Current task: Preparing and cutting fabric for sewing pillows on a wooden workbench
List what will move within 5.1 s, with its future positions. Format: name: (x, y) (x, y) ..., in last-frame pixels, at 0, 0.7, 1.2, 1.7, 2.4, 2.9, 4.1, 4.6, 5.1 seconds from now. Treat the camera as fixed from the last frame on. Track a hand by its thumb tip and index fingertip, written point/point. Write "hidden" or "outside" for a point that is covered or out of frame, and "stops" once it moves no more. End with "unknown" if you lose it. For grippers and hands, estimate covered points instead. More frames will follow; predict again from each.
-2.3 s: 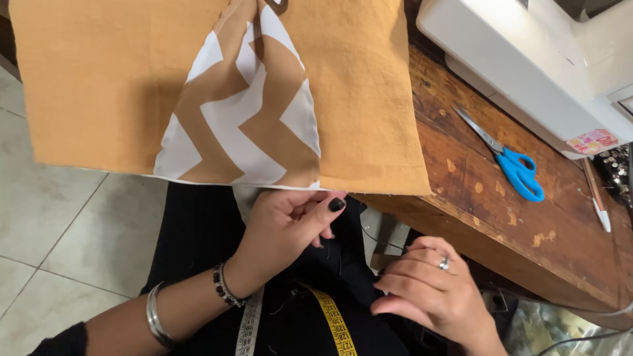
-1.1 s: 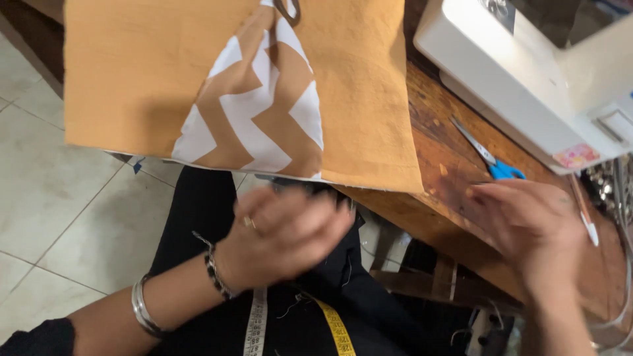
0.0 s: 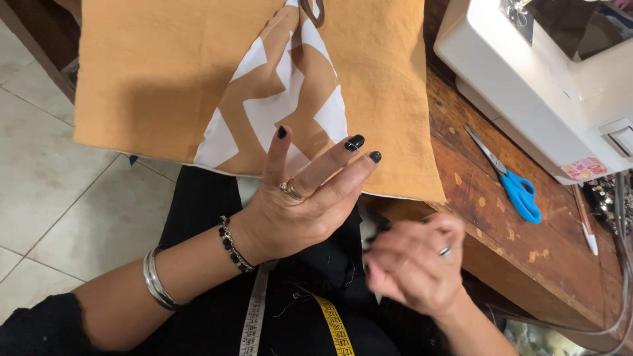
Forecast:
left hand: (358, 181)/(369, 171) (359, 176)/(358, 174) (361, 176)/(364, 171) (365, 176)/(367, 172) (375, 183)/(376, 175) (379, 187)/(366, 188) (402, 192)/(399, 189) (403, 191)/(399, 188) (396, 188)/(393, 190)
right hand: (367, 260)/(369, 254) (383, 184)/(382, 190) (381, 196)/(385, 195) (428, 193)/(429, 206) (401, 191)/(401, 184) (405, 196)/(403, 193) (415, 194)/(416, 201) (410, 205)/(414, 204) (487, 216)/(459, 245)

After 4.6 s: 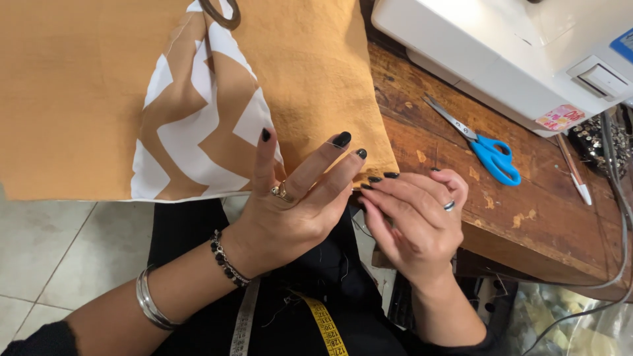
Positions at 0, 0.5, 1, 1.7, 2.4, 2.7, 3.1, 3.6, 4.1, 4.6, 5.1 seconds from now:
mustard pillow cover with chevron bow: (188, 87) (188, 85) (199, 75) (209, 74) (201, 77) (196, 77) (190, 79) (187, 83) stops
left hand: (352, 183)/(350, 180) (345, 181)/(345, 183) (395, 191)/(398, 175) (379, 185)/(382, 179) (368, 179)/(355, 175) (364, 176)/(350, 171) (355, 173)/(349, 180) (355, 180)/(355, 167) (349, 176)/(355, 167) (355, 179)/(352, 170) (350, 187)/(352, 189)
right hand: (364, 195)/(367, 194) (445, 194)/(425, 227) (400, 188)/(409, 190) (416, 212)/(414, 217) (386, 180)/(387, 180) (385, 174)/(387, 171) (383, 187)/(384, 178) (363, 186)/(366, 185) (388, 195)/(389, 201) (362, 189)/(369, 195) (366, 231)/(387, 212)

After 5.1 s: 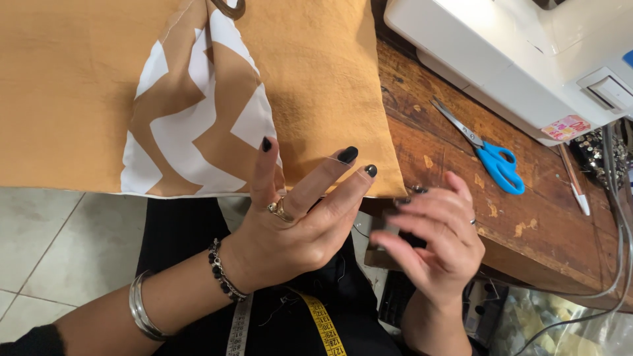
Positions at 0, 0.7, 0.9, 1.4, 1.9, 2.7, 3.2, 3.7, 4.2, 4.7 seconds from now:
left hand: (358, 195)/(358, 196) (365, 207)/(374, 179) (352, 279)/(342, 265) (334, 227)/(339, 202) (345, 211)/(355, 202) (325, 195)/(338, 178) (322, 194)/(316, 200) (330, 209)/(338, 188) (314, 189)/(330, 191) (312, 191)/(327, 176)
right hand: (371, 239)/(394, 220) (381, 192)/(383, 195) (383, 192)/(385, 196) (363, 201)/(378, 199) (350, 272)/(370, 269) (347, 199)/(357, 201) (339, 260)/(350, 265) (355, 200)/(362, 199) (341, 202)/(352, 201) (333, 282)/(345, 276)

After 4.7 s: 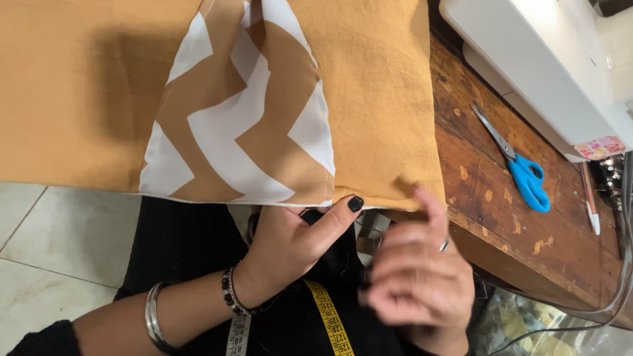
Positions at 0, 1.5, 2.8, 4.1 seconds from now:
left hand: (356, 201)/(371, 183) (356, 202)/(362, 198) (351, 200)/(348, 214) (350, 209)/(337, 236)
right hand: (367, 298)/(377, 291) (377, 206)/(385, 204) (372, 206)/(379, 206) (373, 218)/(377, 213)

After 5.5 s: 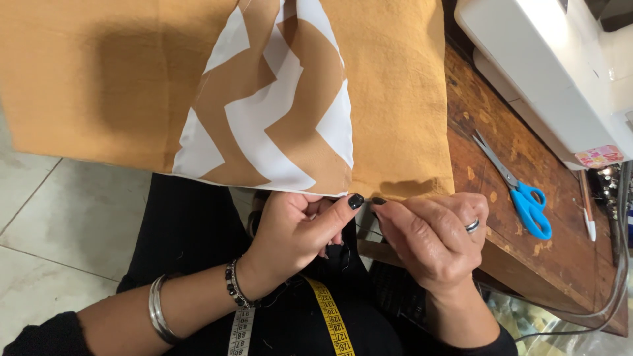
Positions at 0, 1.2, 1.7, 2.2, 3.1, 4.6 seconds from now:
mustard pillow cover with chevron bow: (252, 64) (251, 80) (250, 75) (246, 82) (240, 86) (242, 89)
blue-handled scissors: (517, 189) (520, 204) (535, 221) (483, 281) (474, 265) (444, 254)
left hand: (355, 203)/(335, 231) (375, 209)/(370, 226) (367, 215)/(368, 215) (363, 220)/(365, 228) (357, 232)/(361, 233) (357, 234)/(359, 239)
right hand: (378, 206)/(385, 206) (532, 245)/(531, 202) (553, 256)/(540, 229) (521, 317)/(475, 286) (512, 290)/(471, 268) (480, 273)/(447, 251)

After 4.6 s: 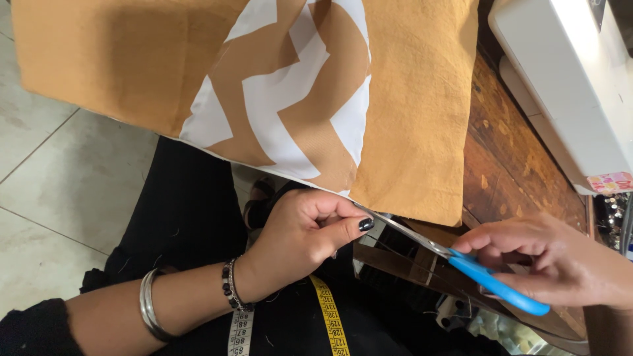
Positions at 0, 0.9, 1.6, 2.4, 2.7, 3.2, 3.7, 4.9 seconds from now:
mustard pillow cover with chevron bow: (269, 54) (270, 54) (270, 56) (289, 57) (289, 57) (303, 37) (386, 19) (455, 10)
blue-handled scissors: (452, 256) (468, 264) (443, 247) (531, 240) (532, 192) (541, 194) stops
left hand: (366, 224)/(367, 231) (367, 215)/(369, 220) (362, 219)/(367, 222) (342, 214)/(331, 217) (293, 216)/(269, 211) (298, 149)/(323, 142) (339, 170)/(400, 120) (475, 196)/(484, 190)
right hand: (488, 280)/(455, 254) (508, 293)/(464, 264) (484, 272)/(450, 241) (547, 283)/(551, 231) (562, 217)/(549, 203) (458, 213)/(450, 207) (501, 199)/(514, 199) (484, 211)/(493, 192)

